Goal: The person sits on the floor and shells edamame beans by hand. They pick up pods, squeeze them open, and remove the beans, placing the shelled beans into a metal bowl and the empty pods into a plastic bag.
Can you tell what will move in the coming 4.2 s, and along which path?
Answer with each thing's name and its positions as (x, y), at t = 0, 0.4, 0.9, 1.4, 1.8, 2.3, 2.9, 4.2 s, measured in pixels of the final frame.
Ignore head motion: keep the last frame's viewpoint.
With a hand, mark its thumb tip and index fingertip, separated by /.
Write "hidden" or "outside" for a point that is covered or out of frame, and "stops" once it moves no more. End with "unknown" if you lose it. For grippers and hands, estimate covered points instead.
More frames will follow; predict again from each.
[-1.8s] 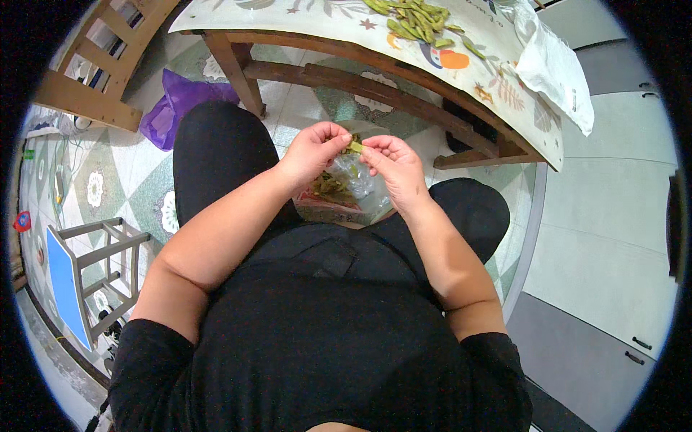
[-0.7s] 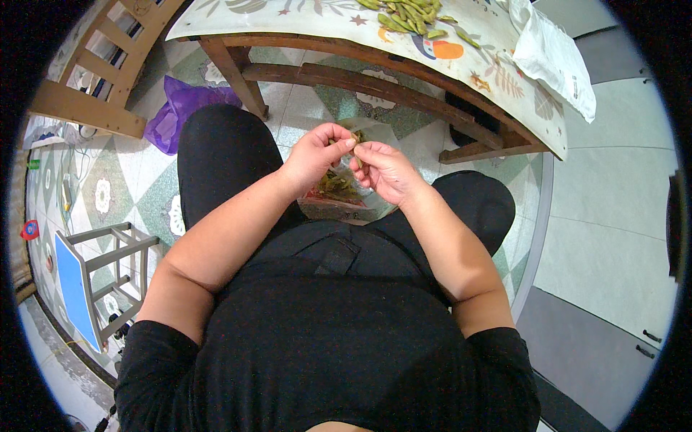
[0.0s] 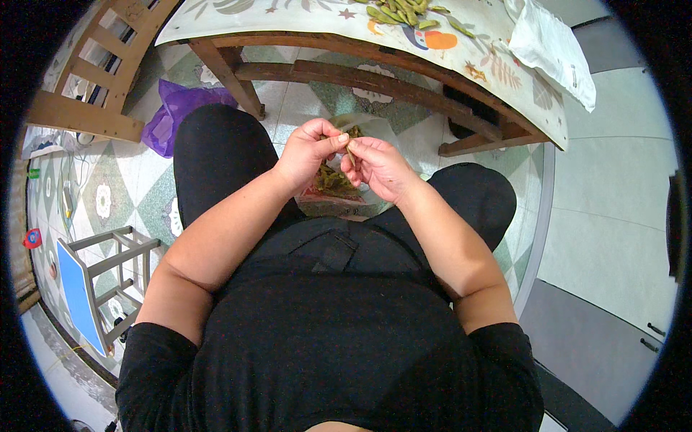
green edamame pod: (350, 152) (349, 151) (352, 145) (350, 140) (353, 138) (361, 157) hidden hidden
green edamame pod: (428, 25) (428, 25) (428, 25) (428, 25) (428, 25) (428, 25) (427, 25) (348, 144)
left hand: (341, 136)/(338, 140) (348, 142)/(341, 148) (341, 136)/(343, 141) (343, 135)/(345, 139) (349, 141)/(348, 142) (323, 124)/(327, 126) (356, 159)/(350, 166) (345, 141)/(346, 139)
right hand: (353, 141)/(347, 152) (351, 149)/(347, 159) (353, 144)/(349, 155) (351, 144)/(353, 158) (354, 146)/(356, 159) (364, 159)/(370, 156) (437, 25)/(437, 20) (352, 150)/(345, 155)

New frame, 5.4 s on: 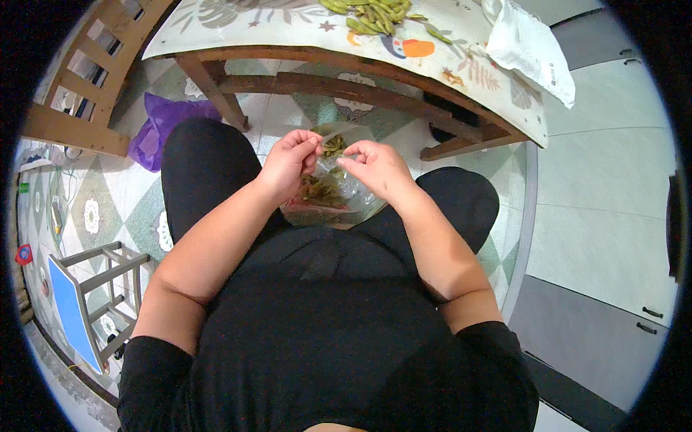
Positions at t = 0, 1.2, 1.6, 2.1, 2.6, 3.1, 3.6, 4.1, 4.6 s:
long green edamame pod: (438, 33) (333, 152) (336, 165) (338, 166) (336, 166) (339, 165) (336, 159) (339, 159) (329, 150)
left hand: (315, 137)/(318, 142) (329, 143)/(335, 138) (330, 151)/(331, 149) (327, 154)/(328, 154) (330, 150)/(328, 153) (328, 152)/(334, 152) (326, 149)/(324, 153) (330, 150)/(333, 152) (327, 142)/(328, 146)
right hand: (347, 164)/(350, 159) (342, 150)/(334, 154) (337, 159)/(333, 166) (340, 160)/(334, 167) (337, 155)/(330, 165) (339, 154)/(333, 169) (335, 160)/(330, 166) (345, 150)/(335, 158) (340, 149)/(337, 150)

